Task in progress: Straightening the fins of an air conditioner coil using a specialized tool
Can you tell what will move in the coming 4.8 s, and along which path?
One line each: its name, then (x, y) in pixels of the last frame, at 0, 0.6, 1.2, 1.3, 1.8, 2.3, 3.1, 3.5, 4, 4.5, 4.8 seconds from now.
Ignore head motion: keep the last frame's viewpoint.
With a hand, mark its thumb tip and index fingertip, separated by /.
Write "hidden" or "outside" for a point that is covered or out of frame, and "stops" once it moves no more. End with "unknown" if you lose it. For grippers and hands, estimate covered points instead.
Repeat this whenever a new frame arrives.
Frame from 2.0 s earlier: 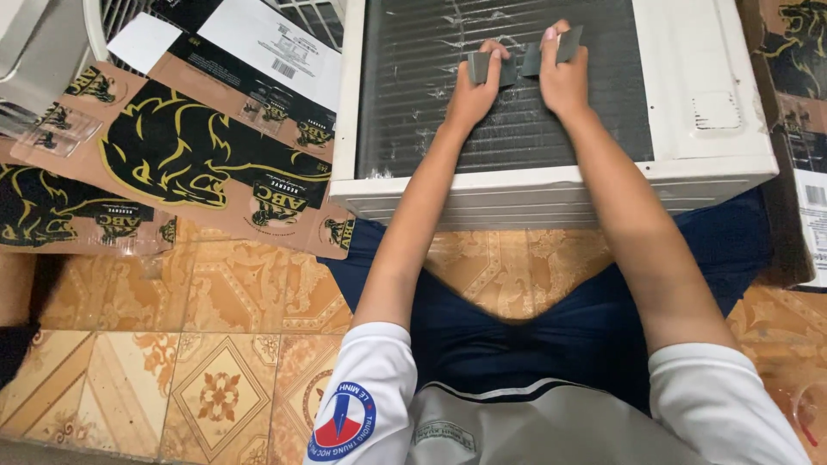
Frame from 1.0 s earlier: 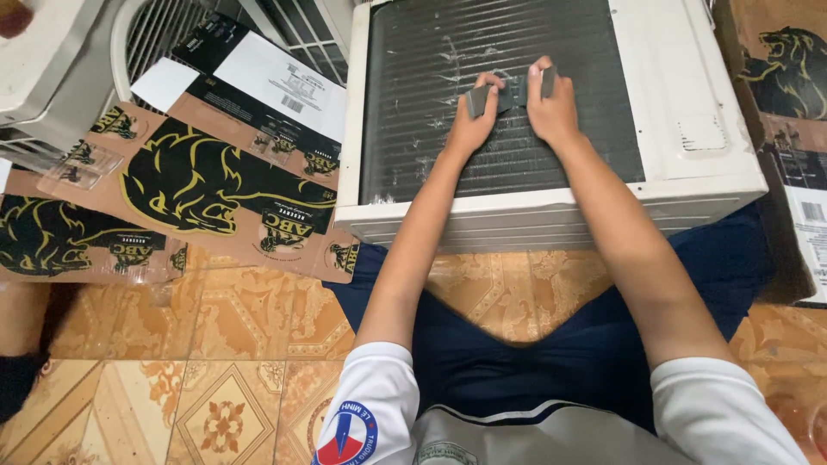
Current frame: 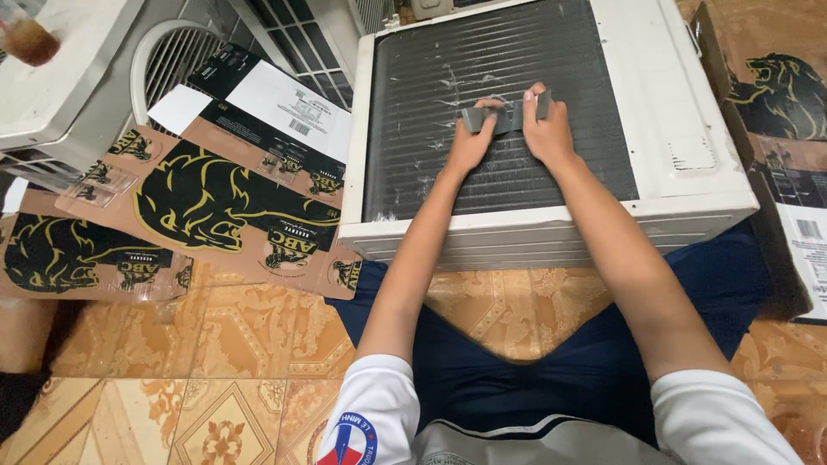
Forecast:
left hand: (492, 120)/(501, 108) (485, 109)/(489, 107) (465, 102)/(475, 109) (469, 104)/(477, 110) (472, 104)/(480, 113) (467, 106)/(477, 112) stops
right hand: (529, 96)/(525, 103) (534, 106)/(529, 97) (543, 89)/(540, 92) (541, 89)/(540, 92) (543, 87)/(535, 100) (542, 90)/(533, 105) (539, 89)/(528, 106) (538, 88)/(530, 104) (536, 89)/(528, 100) (534, 88)/(528, 97) (526, 91)/(521, 103)

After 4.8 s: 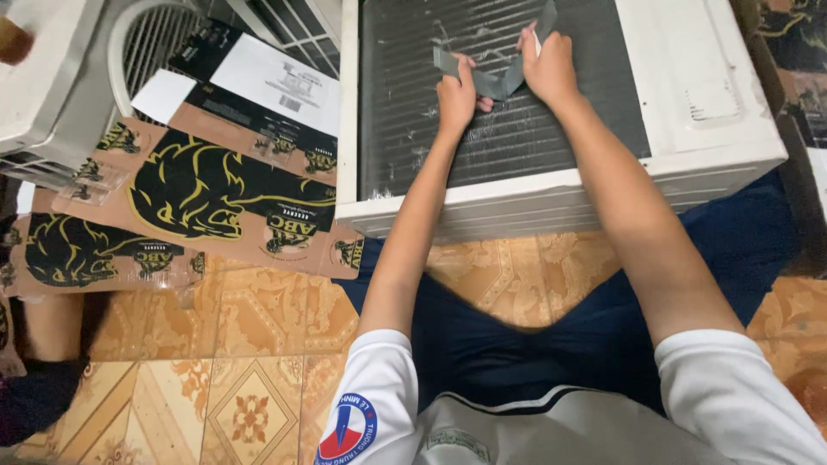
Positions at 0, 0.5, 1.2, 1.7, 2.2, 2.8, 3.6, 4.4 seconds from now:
flat gray fin-straightening strip: (529, 54) (528, 58) (533, 57) (530, 59) (532, 58) (533, 58) (537, 67) (538, 70)
right hand: (526, 33)/(521, 48) (524, 36)/(521, 51) (530, 36)/(525, 52) (528, 38)/(525, 50) (535, 40)/(531, 51) (532, 38)/(527, 51) (536, 43)/(536, 61) (536, 46)/(533, 65)

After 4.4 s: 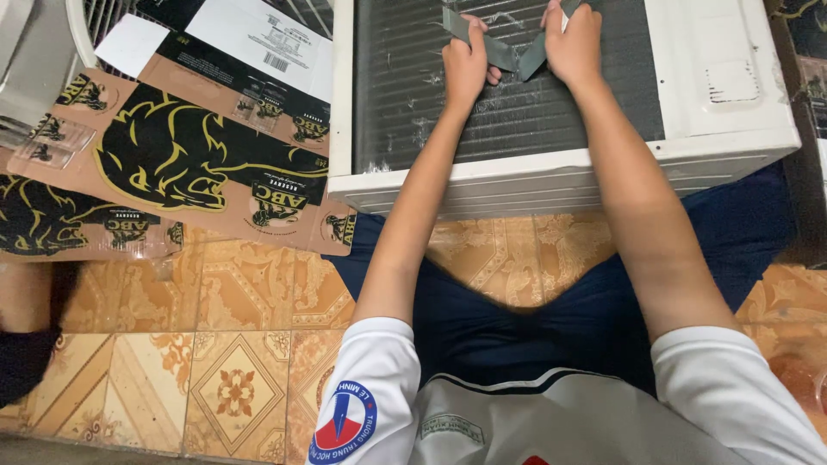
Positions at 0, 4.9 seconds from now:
left hand: (474, 24)/(485, 31) (486, 32)/(494, 54)

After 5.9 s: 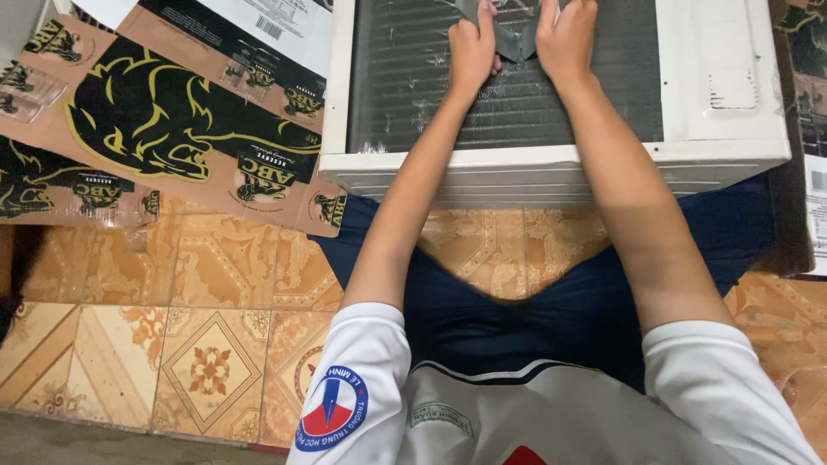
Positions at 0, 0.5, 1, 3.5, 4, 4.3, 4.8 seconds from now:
right hand: outside outside outside outside (547, 6)/(542, 12) (554, 2)/(555, 5) (557, 1)/(559, 6)

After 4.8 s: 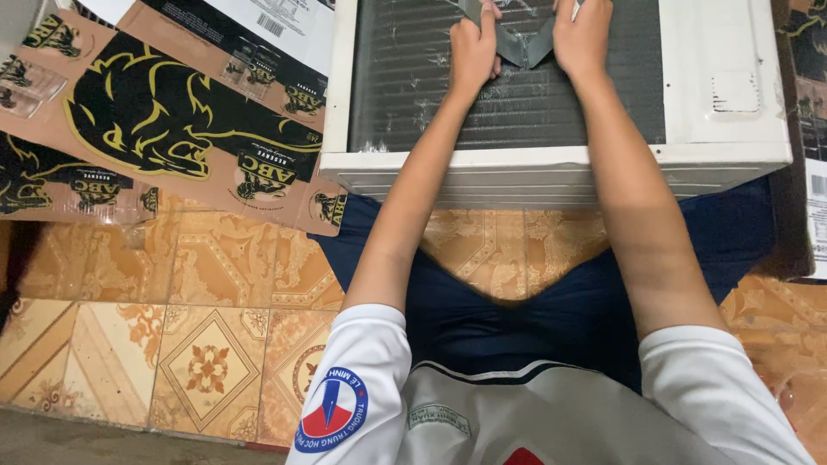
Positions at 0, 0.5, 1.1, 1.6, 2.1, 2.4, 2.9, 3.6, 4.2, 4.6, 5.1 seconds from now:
flat gray fin-straightening strip: (558, 27) (558, 26) (557, 26) (556, 28) (558, 29) (561, 25) (560, 24) (567, 11) (564, 13) stops
right hand: outside/(563, 4) outside/(559, 5) outside (558, 1)/(558, 6) (559, 1)/(560, 8) outside/(562, 7) outside/(559, 14) outside/(558, 7) outside/(557, 12) outside/(555, 14) outside/(556, 26)

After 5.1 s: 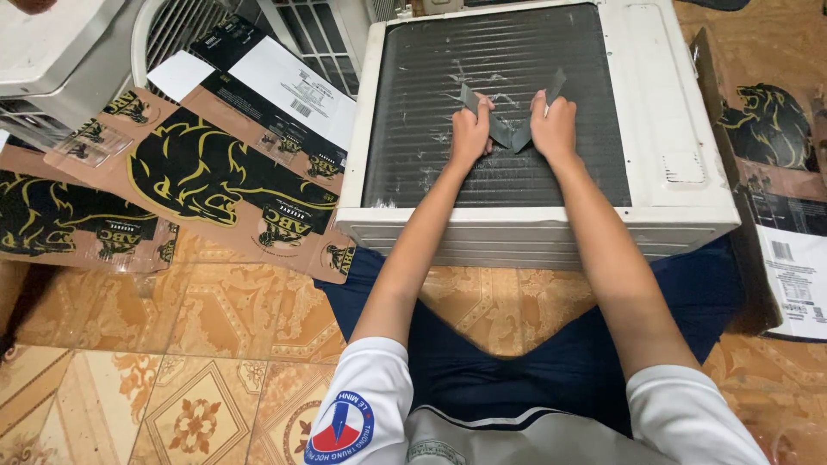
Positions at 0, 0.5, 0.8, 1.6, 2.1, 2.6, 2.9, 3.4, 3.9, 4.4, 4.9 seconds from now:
right hand: (544, 95)/(536, 119) (532, 88)/(525, 110) (545, 84)/(534, 108) (543, 94)/(536, 119) (542, 94)/(534, 119) (534, 89)/(526, 109) (544, 81)/(532, 101) (539, 85)/(530, 110) (539, 89)/(532, 99) stops

